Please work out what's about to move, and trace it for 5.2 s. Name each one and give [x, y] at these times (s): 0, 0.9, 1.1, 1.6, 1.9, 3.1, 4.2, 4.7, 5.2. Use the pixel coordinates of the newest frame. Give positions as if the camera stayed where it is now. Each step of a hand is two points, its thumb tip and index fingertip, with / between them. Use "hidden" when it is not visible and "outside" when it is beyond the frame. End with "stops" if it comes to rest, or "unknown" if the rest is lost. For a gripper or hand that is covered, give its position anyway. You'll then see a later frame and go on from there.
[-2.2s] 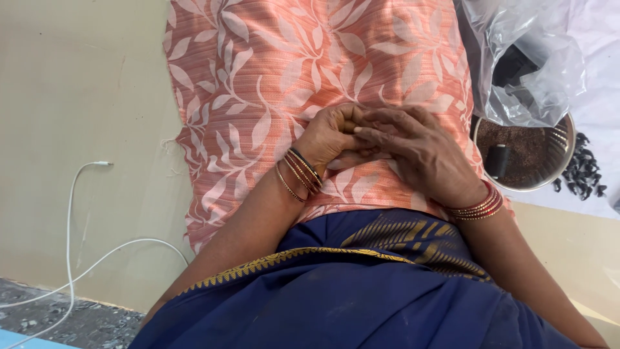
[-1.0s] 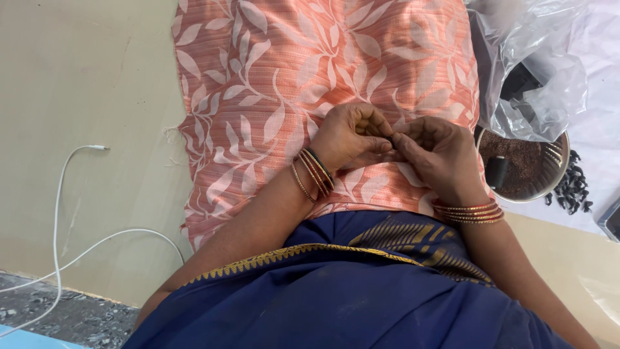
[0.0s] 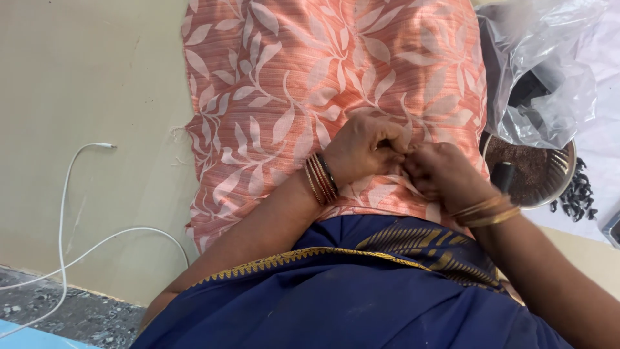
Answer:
small black mesh bundle: [409, 150] hidden hidden hidden [409, 153] [412, 151] hidden [394, 149] [404, 137]
left hand: [401, 161]/[399, 149] [395, 161]/[398, 150] [397, 157]/[393, 138] [411, 155]/[420, 145] [410, 147]/[400, 118] [407, 148]/[413, 123] [389, 145]/[381, 127] [393, 144]/[391, 146] [396, 148]/[406, 127]
right hand: [413, 153]/[418, 164] [412, 176]/[396, 142] [412, 175]/[398, 144] [419, 139]/[432, 161] [416, 155]/[438, 164] [416, 152]/[433, 160] [398, 164]/[405, 153] [393, 160]/[403, 152] [407, 138]/[408, 153]

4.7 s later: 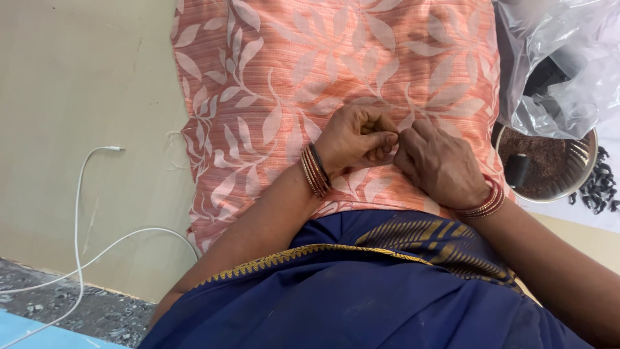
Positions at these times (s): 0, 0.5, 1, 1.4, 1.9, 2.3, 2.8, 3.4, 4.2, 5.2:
small black mesh bundle: [396, 142] [407, 129] [397, 130] [398, 132] [400, 135] [401, 134] [406, 135] hidden hidden hidden
left hand: [395, 137]/[394, 139] [398, 141]/[407, 119] [390, 116]/[396, 128] [394, 131]/[398, 140] [397, 131]/[399, 127] [396, 123]/[400, 127] [402, 135]/[405, 124] [384, 121]/[383, 104] [381, 128]/[378, 121] [379, 133]/[384, 126]
right hand: [396, 154]/[406, 145] [410, 131]/[411, 146] [407, 139]/[416, 135] [414, 155]/[405, 132] [406, 135]/[401, 141] [408, 130]/[412, 142] [414, 132]/[411, 141] [602, 167]/[597, 170] [582, 161]/[578, 164] [562, 105]/[555, 106]

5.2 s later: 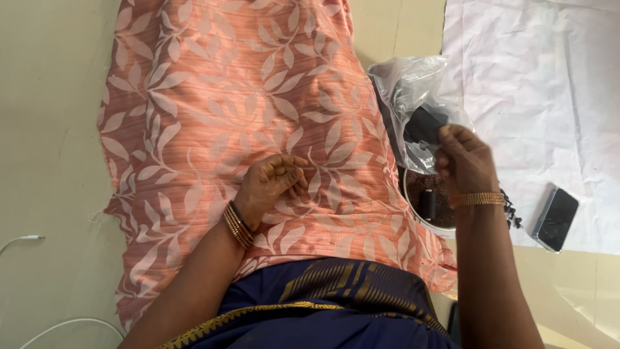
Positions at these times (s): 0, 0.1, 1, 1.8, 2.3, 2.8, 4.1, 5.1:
black mesh piece: [433, 131] [414, 139] [317, 168] [317, 170] [299, 173] [298, 174] [302, 176] [307, 176]
left hand: [299, 172]/[305, 165] [300, 172]/[311, 165] [303, 168]/[298, 167] [318, 176]/[313, 176] [296, 170]/[298, 166] [295, 169]/[297, 165] [304, 182]/[315, 166] [303, 180]/[317, 165]
right hand: [442, 130]/[438, 132] [419, 141]/[415, 142] [333, 161]/[332, 156] [334, 161]/[332, 157] [437, 183]/[444, 184] [436, 175]/[451, 169] [308, 174]/[313, 170] [322, 167]/[315, 163]

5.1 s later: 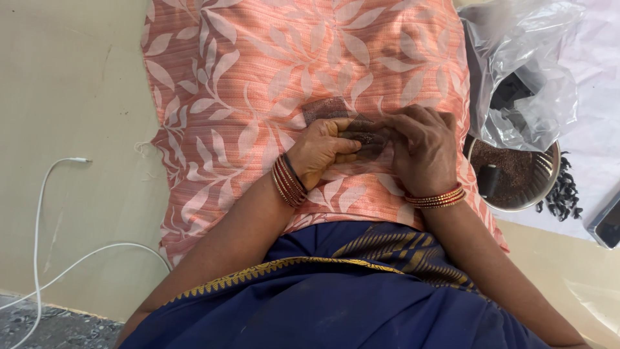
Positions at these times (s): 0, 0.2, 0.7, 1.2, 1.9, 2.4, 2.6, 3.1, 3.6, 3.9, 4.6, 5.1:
left hand: [359, 143]/[375, 129] [359, 142]/[374, 129] [360, 141]/[375, 127] [357, 136]/[371, 123] [359, 140]/[374, 123] [357, 139]/[371, 126] [357, 139]/[368, 124] [356, 141]/[370, 128] [360, 146]/[367, 124] [365, 141]/[365, 126] [361, 133]/[359, 127] [366, 143]/[366, 134]
right hand: [388, 132]/[381, 126] [386, 135]/[377, 132] [397, 129]/[386, 126] [387, 148]/[383, 133] [385, 144]/[388, 136] [380, 142]/[382, 134] [380, 142]/[380, 133] [378, 139]/[390, 108] [386, 130]/[386, 119] [386, 128]/[388, 118] [380, 137]/[378, 128] [379, 136]/[389, 128]

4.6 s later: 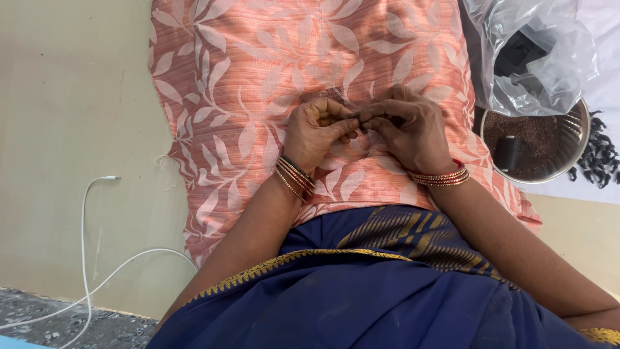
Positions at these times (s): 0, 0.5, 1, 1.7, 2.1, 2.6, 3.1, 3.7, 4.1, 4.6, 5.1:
black mesh piece: [358, 119] [365, 123] [361, 129] [361, 139] [363, 139] [372, 129] [374, 122] [377, 135] [371, 140] [383, 139] [379, 130]
left hand: [354, 122]/[351, 116] [361, 131]/[359, 122] [355, 130]/[354, 124] [356, 133]/[347, 113] [359, 133]/[345, 110] [372, 133]/[361, 111] [363, 122]/[349, 107] [369, 134]/[358, 111] [367, 134]/[359, 111] [376, 134]/[372, 114] [374, 131]/[360, 108]
right hand: [370, 123]/[366, 114] [370, 122]/[379, 113] [368, 129]/[369, 117] [371, 143]/[347, 128] [372, 138]/[370, 130] [380, 126]/[383, 124] [384, 119]/[381, 104] [387, 143]/[390, 136] [384, 154]/[371, 123] [388, 132]/[390, 146] [385, 121]/[393, 142]

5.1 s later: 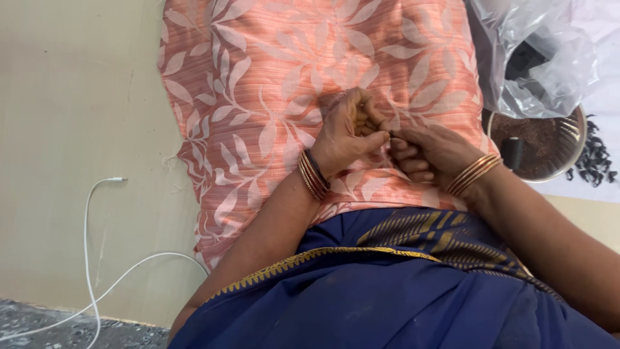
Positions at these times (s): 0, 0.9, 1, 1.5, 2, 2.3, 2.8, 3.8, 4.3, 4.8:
left hand: [386, 135]/[372, 113] [392, 138]/[380, 112] [392, 137]/[382, 112] [375, 127]/[361, 115] [381, 141]/[371, 112] [384, 146]/[371, 120] [385, 146]/[388, 138] [380, 132]/[385, 139] [377, 140]/[381, 134] [383, 131]/[384, 129]
right hand: [397, 126]/[405, 146] [400, 138]/[400, 153] [398, 134]/[396, 151] [391, 144]/[378, 115] [386, 152]/[376, 104] [389, 143]/[393, 99] [390, 137]/[396, 109] [393, 161]/[386, 137] [386, 145]/[397, 129] [392, 125]/[395, 114]

